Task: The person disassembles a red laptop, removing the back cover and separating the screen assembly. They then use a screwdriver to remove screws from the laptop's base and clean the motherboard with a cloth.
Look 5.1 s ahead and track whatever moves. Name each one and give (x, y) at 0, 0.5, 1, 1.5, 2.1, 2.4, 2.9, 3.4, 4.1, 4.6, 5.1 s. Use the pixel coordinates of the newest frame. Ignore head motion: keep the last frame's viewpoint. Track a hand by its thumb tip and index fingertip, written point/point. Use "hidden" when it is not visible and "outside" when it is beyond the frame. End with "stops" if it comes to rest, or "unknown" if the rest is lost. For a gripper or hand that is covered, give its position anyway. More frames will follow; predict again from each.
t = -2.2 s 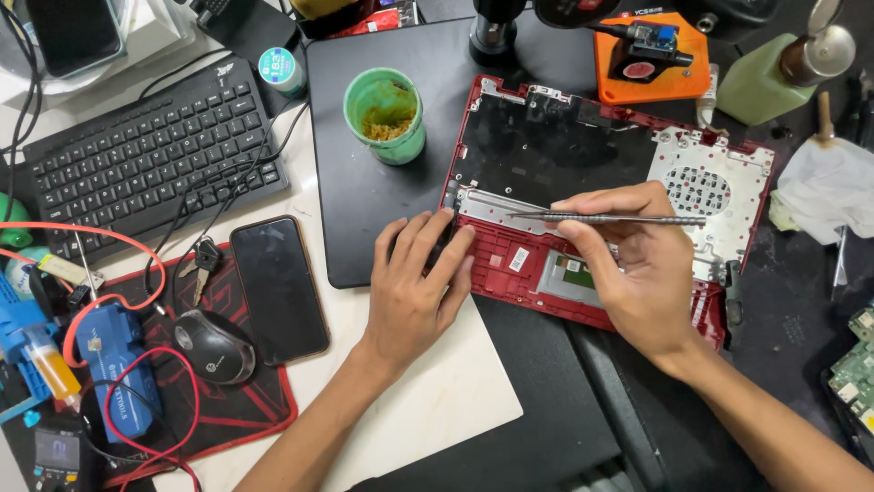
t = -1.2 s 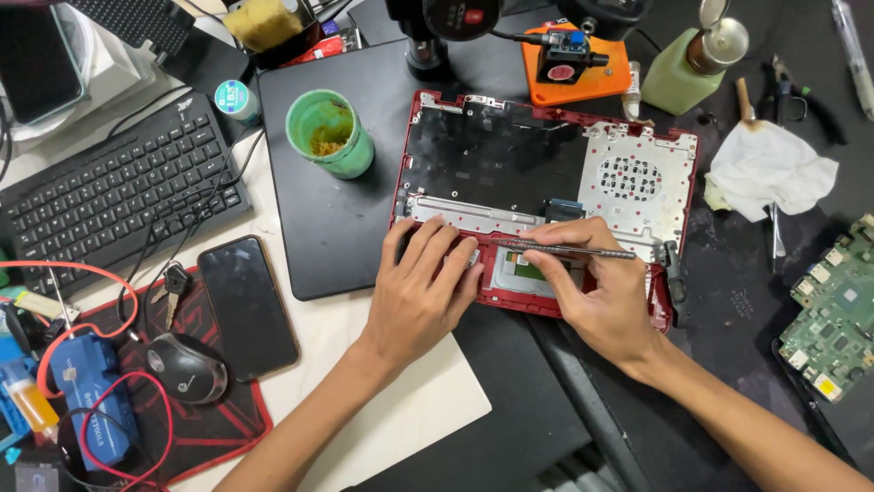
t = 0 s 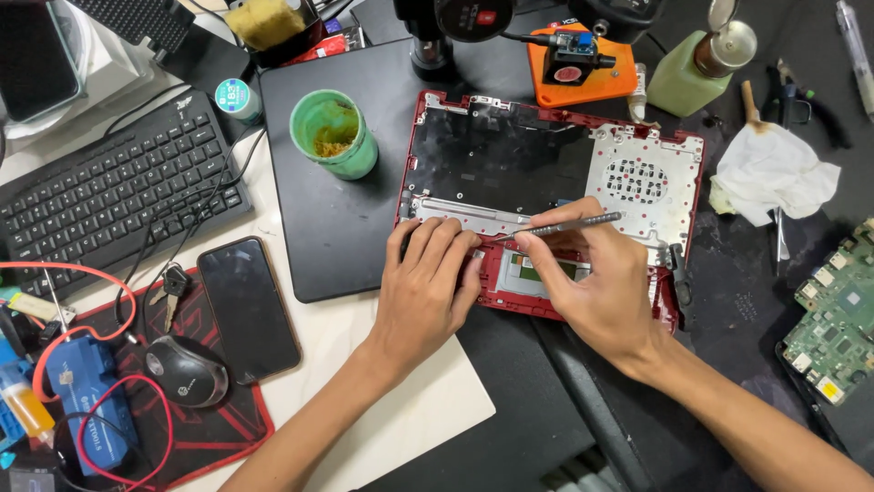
red laptop top case: (546, 210) (549, 211) (550, 204) (552, 202) (553, 208) (551, 212) (555, 208) (567, 205) stops
thin metal precision tool: (553, 228) (555, 235) (604, 251) (597, 247) (596, 222) (601, 217) (654, 237) (701, 271) (688, 261) (686, 249) (676, 239)
left hand: (474, 263)/(470, 237) (470, 264)/(473, 238) (480, 273)/(491, 238) (481, 273)/(491, 238) (482, 273)/(492, 239) (483, 272)/(490, 242) (529, 276)/(532, 236) (560, 275)/(566, 237) (555, 286)/(582, 236) (554, 290)/(585, 243) (554, 288)/(581, 244)
right hand: (523, 240)/(535, 224) (525, 241)/(535, 230) (573, 259)/(585, 240) (567, 253)/(579, 235) (566, 233)/(575, 217) (565, 234)/(577, 218) (611, 251)/(622, 230) (661, 272)/(686, 251) (648, 266)/(665, 246) (646, 259)/(659, 239) (644, 251)/(649, 232)

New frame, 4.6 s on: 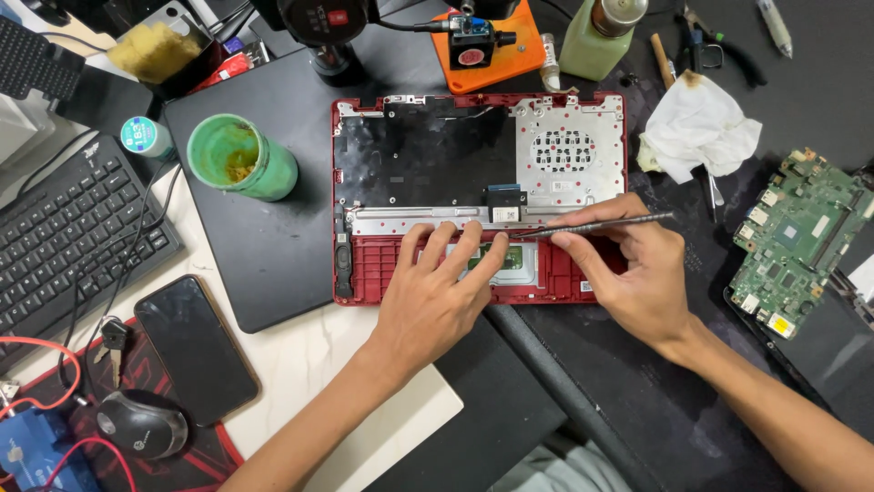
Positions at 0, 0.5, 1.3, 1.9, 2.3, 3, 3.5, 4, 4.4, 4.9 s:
red laptop top case: (479, 200) (479, 201) (480, 199) (481, 201) (468, 201) (474, 203) (476, 204) (464, 202) (442, 214) (416, 207)
thin metal precision tool: (595, 225) (583, 218) (737, 199) (638, 227) (643, 222) (659, 231) (672, 221) (666, 217) (641, 218) (597, 225)
green plastic cup: (242, 157) (242, 157) (242, 157) (242, 157) (242, 157) (242, 157) (242, 157) (242, 157) (242, 157) (168, 155)
left hand: (483, 286)/(500, 236) (483, 284)/(497, 237) (530, 281)/(533, 239) (591, 308)/(583, 249) (583, 302)/(584, 245) (579, 295)/(584, 241) (578, 301)/(583, 243) (568, 298)/(571, 243) (555, 311)/(542, 247) (227, 173)/(105, 151)
right hand: (562, 241)/(569, 220) (556, 234)/(557, 216) (732, 222)/(709, 225) (611, 244)/(610, 189) (618, 247)/(629, 195) (626, 258)/(632, 199) (635, 245)/(639, 201) (624, 249)/(617, 201) (601, 247)/(595, 204) (564, 249)/(562, 199)

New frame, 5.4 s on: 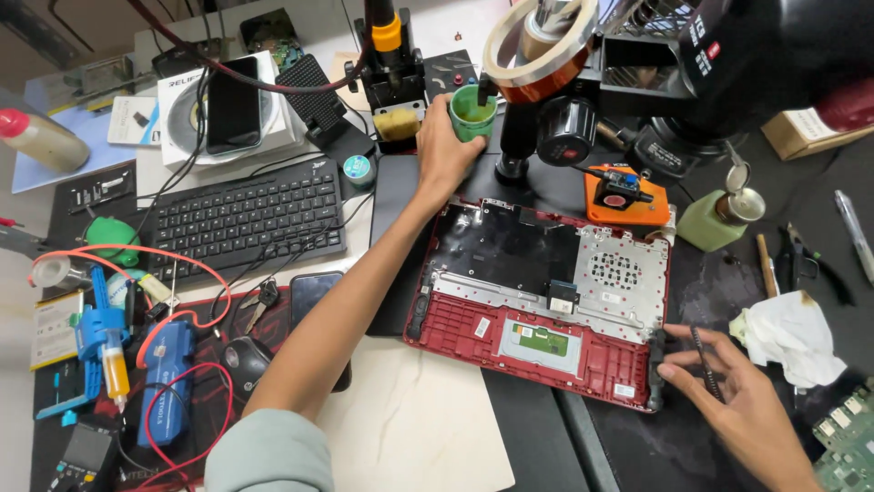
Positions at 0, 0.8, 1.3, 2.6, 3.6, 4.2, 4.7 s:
red laptop top case: (541, 299) (490, 276) (473, 281) (456, 266) stops
thin metal precision tool: (706, 364) (624, 347) (604, 338) (593, 321) stops
left hand: (482, 136)/(455, 101) (547, 408)/(542, 328) (524, 379)/(521, 328) (536, 362)/(546, 316) (539, 367)/(560, 332) stops
right hand: (669, 375)/(670, 334) (598, 354)/(608, 314) (580, 350)/(587, 310) (566, 366)/(573, 273) (575, 366)/(581, 278) (578, 359)/(575, 270) (577, 360)/(577, 272)

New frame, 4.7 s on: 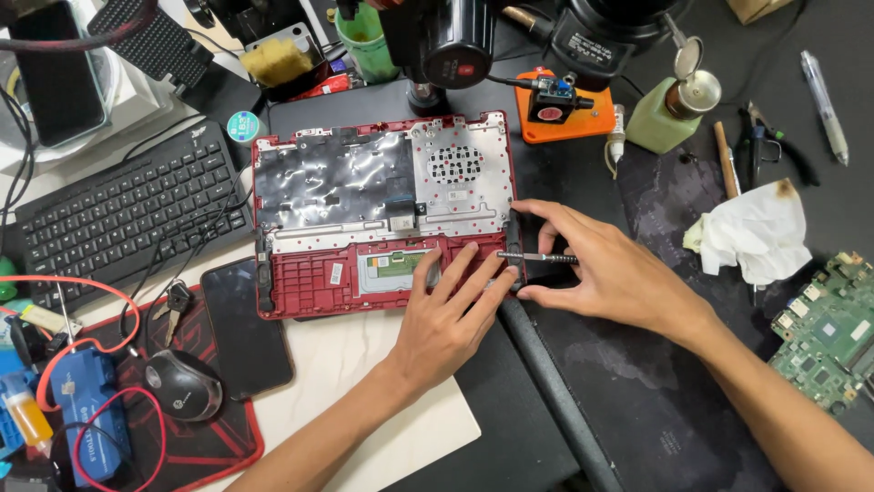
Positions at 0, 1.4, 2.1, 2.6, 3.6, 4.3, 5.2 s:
thin metal precision tool: (537, 257) (536, 259) (538, 260) (551, 245) (543, 238) (581, 228) (572, 255)
right hand: (527, 299)/(516, 202) (520, 297)/(508, 196) (525, 299)/(508, 201) (539, 284)/(513, 199) (533, 254)/(520, 202) (555, 235)/(566, 222) (537, 253)/(552, 245)

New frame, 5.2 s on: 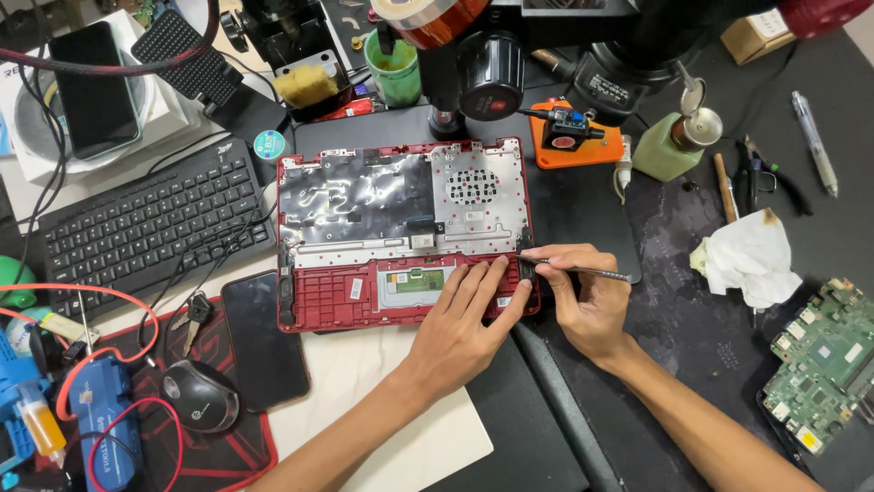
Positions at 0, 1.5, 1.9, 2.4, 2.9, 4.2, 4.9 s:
thin metal precision tool: (578, 269) (575, 253) (582, 252) (576, 253) (579, 255) (573, 266) (482, 265)
left hand: (502, 317)/(522, 280) (500, 321)/(522, 283) (506, 319)/(524, 282) (486, 298)/(441, 245) (495, 309)/(448, 246) (490, 302)/(458, 249) (488, 308)/(458, 268)
right hand: (544, 266)/(559, 259) (546, 255)/(563, 245) (548, 255)/(568, 245) (543, 255)/(565, 245) (545, 256)/(567, 246) (526, 262)/(548, 249) (473, 277)/(460, 247)

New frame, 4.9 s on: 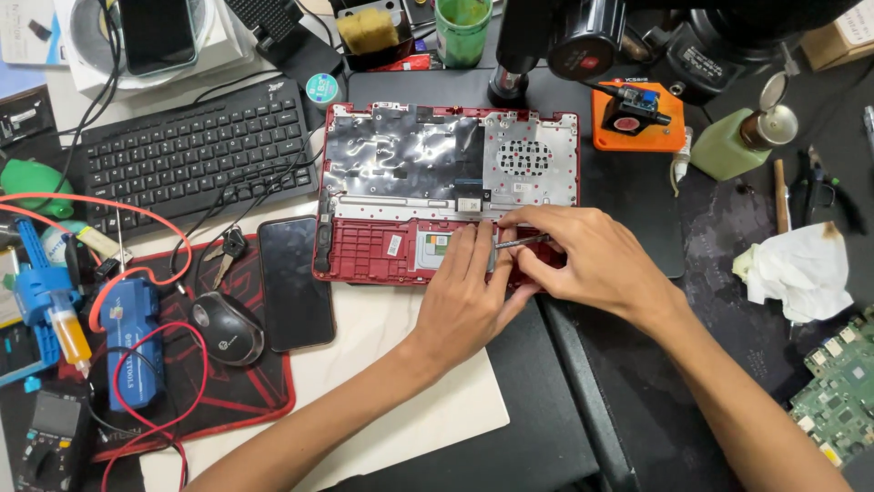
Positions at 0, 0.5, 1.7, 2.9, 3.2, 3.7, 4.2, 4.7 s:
thin metal precision tool: (530, 241) (529, 245) (510, 254) (503, 254) stops
left hand: (526, 287)/(501, 241) (495, 291)/(458, 230) (501, 297)/(465, 228) (498, 298)/(455, 226) stops
right hand: (519, 252)/(508, 219) (508, 264)/(500, 219) (504, 270)/(488, 221) (502, 268)/(476, 217) (506, 267)/(473, 213) (506, 268)/(469, 211) stops

